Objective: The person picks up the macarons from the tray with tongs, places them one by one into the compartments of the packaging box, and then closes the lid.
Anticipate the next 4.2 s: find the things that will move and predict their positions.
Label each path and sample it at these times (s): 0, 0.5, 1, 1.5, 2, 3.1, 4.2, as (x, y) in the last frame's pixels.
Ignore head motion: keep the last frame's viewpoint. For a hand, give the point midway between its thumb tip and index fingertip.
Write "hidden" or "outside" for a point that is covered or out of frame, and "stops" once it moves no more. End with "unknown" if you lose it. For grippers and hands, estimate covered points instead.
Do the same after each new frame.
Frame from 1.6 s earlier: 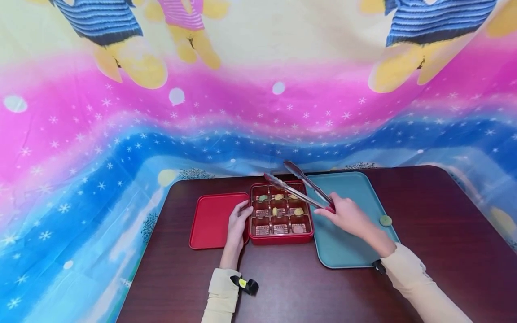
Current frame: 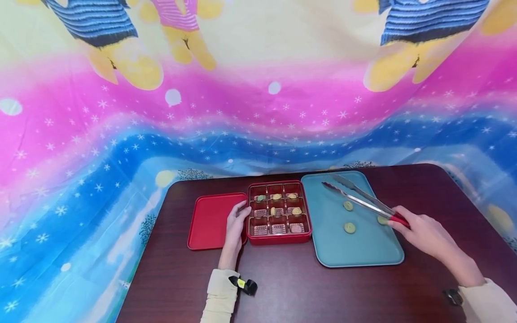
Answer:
metal tongs with red handles: (374, 205) (388, 211) (393, 216) (402, 223) (402, 225) (392, 218) (359, 209)
green macaron: (348, 205) (348, 205) (348, 205) (352, 201) (355, 201) (351, 194) (319, 186)
right hand: (395, 222) (408, 230) (414, 235) (420, 239) (420, 240) (409, 235) (374, 225)

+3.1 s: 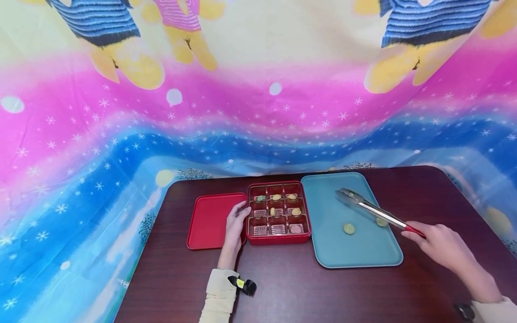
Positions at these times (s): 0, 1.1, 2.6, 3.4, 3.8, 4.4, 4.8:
metal tongs with red handles: (392, 220) (359, 210) (311, 213) (304, 220) (302, 218) (325, 205) (347, 203)
green macaron: (351, 195) (319, 187) (274, 194) (265, 203) (259, 214) stops
right hand: (408, 237) (373, 226) (327, 226) (316, 232) (315, 228) (339, 221) (362, 224)

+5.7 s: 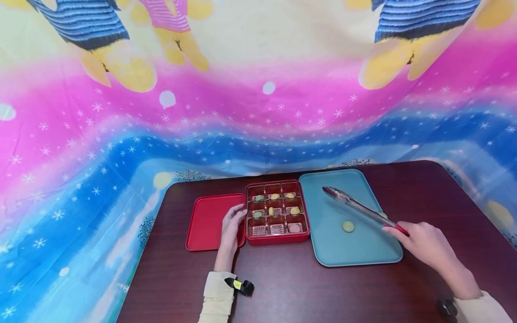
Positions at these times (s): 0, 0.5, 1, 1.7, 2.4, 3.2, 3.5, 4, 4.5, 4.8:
metal tongs with red handles: (380, 218) (384, 223) (391, 230) (415, 239) (410, 232) (401, 226) (400, 225) (418, 232) (408, 224) (392, 214)
green macaron: (348, 226) (348, 226) (348, 226) (348, 226) (345, 217) (347, 213) (347, 211) (361, 216) (354, 205) (345, 197)
right hand: (399, 239) (403, 242) (401, 237) (430, 248) (423, 242) (413, 240) (414, 238) (431, 245) (418, 236) (401, 225)

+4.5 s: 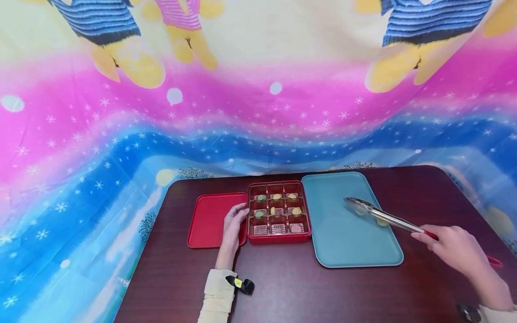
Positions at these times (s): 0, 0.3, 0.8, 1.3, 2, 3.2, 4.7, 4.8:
metal tongs with red handles: (410, 227) (394, 216) (370, 209) (351, 208) (323, 210) (314, 222) (331, 210) (335, 210)
green macaron: (357, 207) (348, 198) (326, 193) (307, 195) (280, 200) (273, 216) (277, 229) (277, 229)
right hand: (420, 240) (403, 228) (380, 221) (361, 221) (334, 221) (324, 233) (341, 223) (345, 223)

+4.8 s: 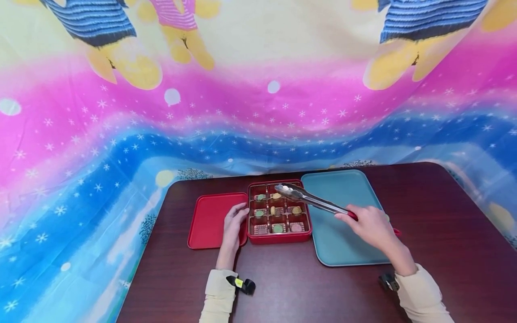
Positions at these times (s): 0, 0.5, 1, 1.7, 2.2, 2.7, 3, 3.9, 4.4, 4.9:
metal tongs with red handles: (334, 208) (348, 210) (360, 212) (373, 214) (383, 218) (391, 223) (397, 224) (422, 235) (436, 239) (441, 241)
right hand: (345, 221) (362, 224) (372, 225) (383, 227) (393, 232) (401, 237) (407, 239) (432, 250) (446, 254) (454, 253)

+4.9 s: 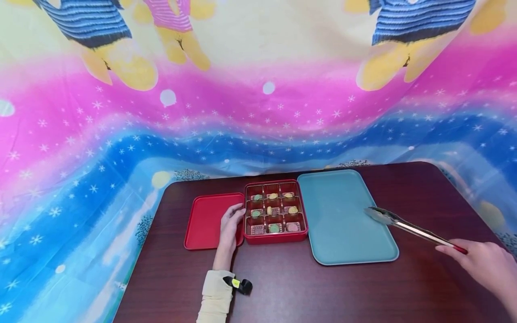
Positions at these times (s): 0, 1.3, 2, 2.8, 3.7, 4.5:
metal tongs with red handles: (434, 239) (395, 217) (356, 209) (318, 218) (306, 218) (347, 206)
green macaron: (380, 216) (346, 196) (311, 194) (272, 210) (258, 229) (258, 229)
right hand: (446, 250) (402, 227) (363, 222) (330, 231) (315, 229) (359, 222)

